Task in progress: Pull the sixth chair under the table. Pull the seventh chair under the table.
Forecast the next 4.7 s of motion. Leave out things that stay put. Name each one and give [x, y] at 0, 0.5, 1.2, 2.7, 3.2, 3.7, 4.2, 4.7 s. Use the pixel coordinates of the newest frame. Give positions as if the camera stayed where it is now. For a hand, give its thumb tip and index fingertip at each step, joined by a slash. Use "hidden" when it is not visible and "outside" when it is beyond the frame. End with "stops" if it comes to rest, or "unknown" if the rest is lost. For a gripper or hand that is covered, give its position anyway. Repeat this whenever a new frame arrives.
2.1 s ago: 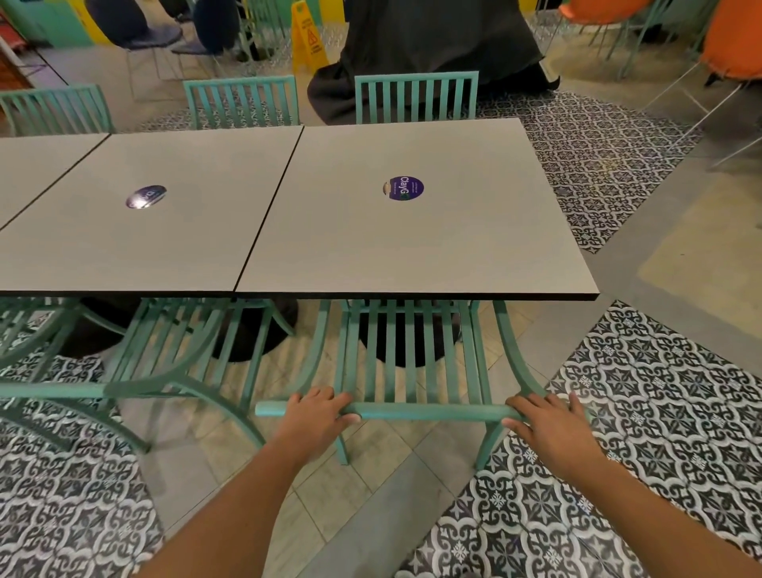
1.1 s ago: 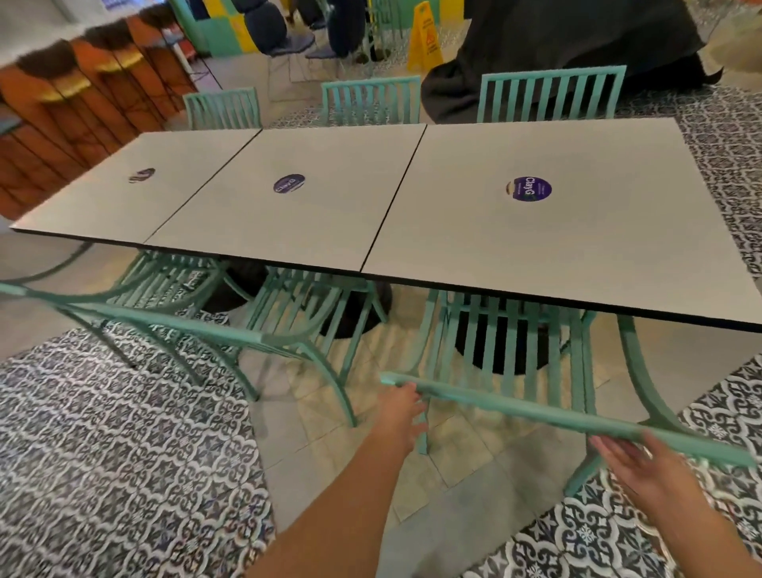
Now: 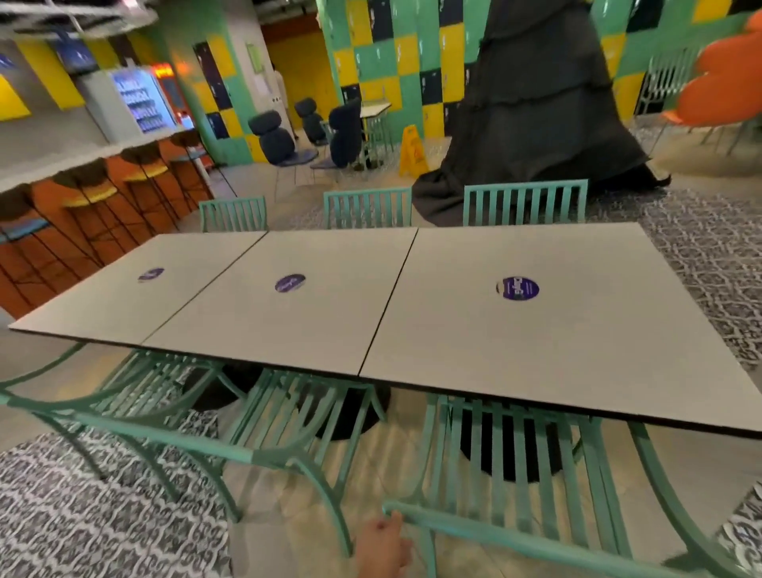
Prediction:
green slatted armchair: [525, 204] [525, 204] [525, 204] [525, 204] [525, 204] [525, 204] [531, 205] [526, 224]

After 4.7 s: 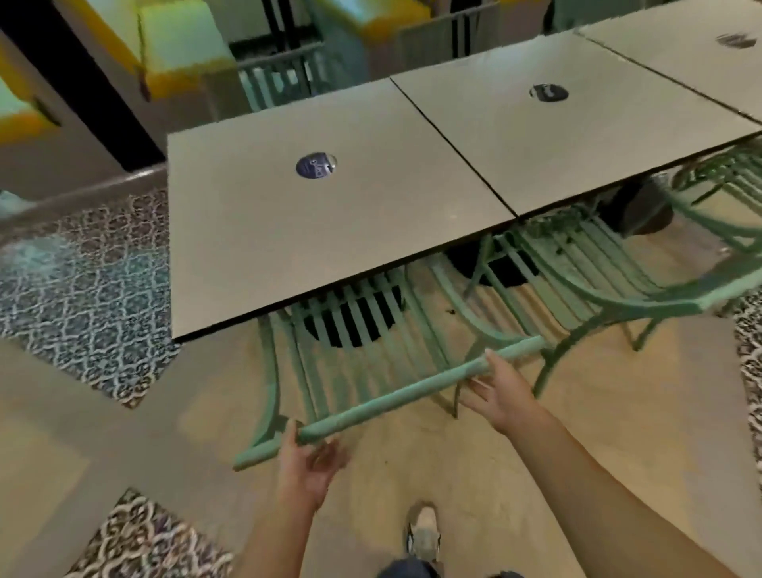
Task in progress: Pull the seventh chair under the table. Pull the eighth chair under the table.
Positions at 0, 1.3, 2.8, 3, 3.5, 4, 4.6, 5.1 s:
green slatted armchair: [369, 361] [381, 346] [378, 347] [378, 346] [377, 347] [386, 329] stops
green slatted armchair: [595, 274] [595, 274] [595, 274] [595, 274] [595, 274] [595, 274] [623, 263] [621, 261]
left hand: [300, 417]/[310, 430] [322, 388]/[316, 399] [315, 388]/[309, 399] [315, 389]/[307, 401] [311, 389]/[306, 401] [452, 352]/[456, 371] outside outside
right hand: [481, 354]/[477, 356] [489, 317]/[498, 320] [480, 320]/[491, 324] [481, 319]/[492, 325] [480, 321]/[491, 328] [567, 328]/[566, 331] outside outside

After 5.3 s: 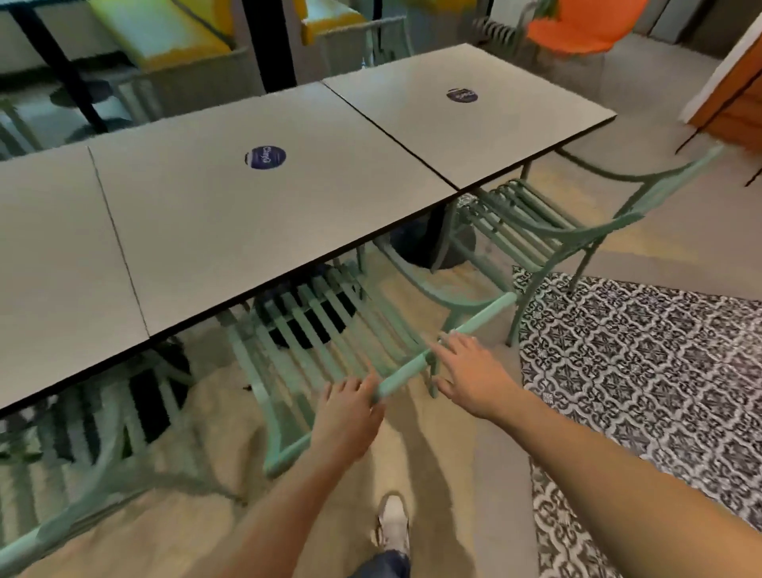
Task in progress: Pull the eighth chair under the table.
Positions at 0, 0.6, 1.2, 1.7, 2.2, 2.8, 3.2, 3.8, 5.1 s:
green slatted armchair: [351, 352] [354, 340] [355, 330] [354, 318] [356, 315] [354, 318] [353, 318] [356, 317] [391, 290]
left hand: [383, 396]/[376, 375] [387, 386]/[371, 394] [388, 366]/[378, 377] [382, 338]/[369, 345] [382, 325]/[364, 332] [297, 375]/[286, 390] [292, 377]/[280, 393] [283, 388]/[280, 398] [732, 209]/[708, 198]
right hand: [432, 375]/[429, 337] [447, 344]/[439, 336] [447, 326]/[444, 322] [439, 301]/[433, 297] [441, 291]/[438, 281] [471, 263]/[477, 264] [470, 265]/[476, 266] [467, 272]/[476, 275] outside

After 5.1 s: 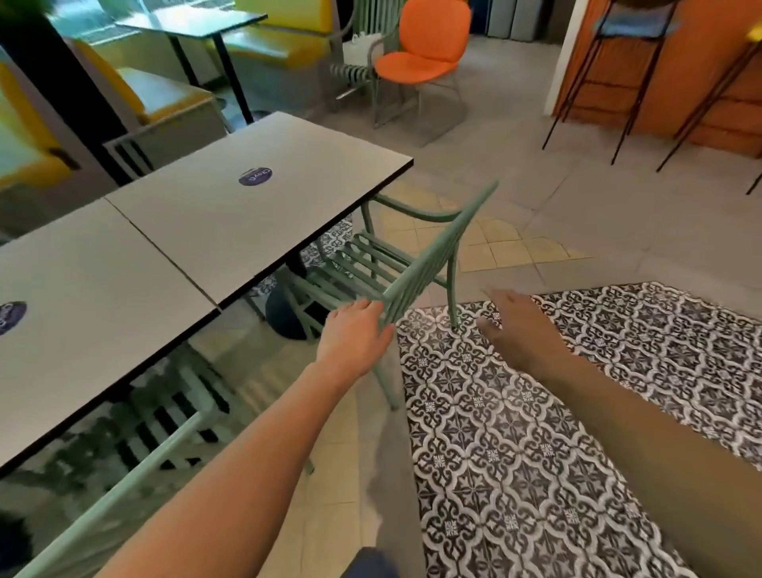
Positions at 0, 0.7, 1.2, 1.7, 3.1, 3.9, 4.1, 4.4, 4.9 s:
green slatted armchair: [381, 272] [397, 233] [402, 240] [393, 240] [374, 230] [373, 237] [374, 237] [374, 236] [375, 228]
left hand: [392, 322]/[383, 304] [426, 241]/[414, 236] [434, 249]/[427, 256] [425, 250]/[413, 259] [348, 253]/[332, 266] [348, 281]/[342, 297] [348, 282]/[341, 298] [348, 281]/[340, 298] [341, 274]/[320, 287]
right hand: [479, 315]/[484, 284] [466, 215]/[457, 199] [473, 209]/[464, 202] [461, 209]/[458, 210] [433, 187]/[446, 175] [439, 192]/[453, 187] [439, 193]/[453, 188] [440, 192]/[453, 187] [430, 196]/[433, 178]

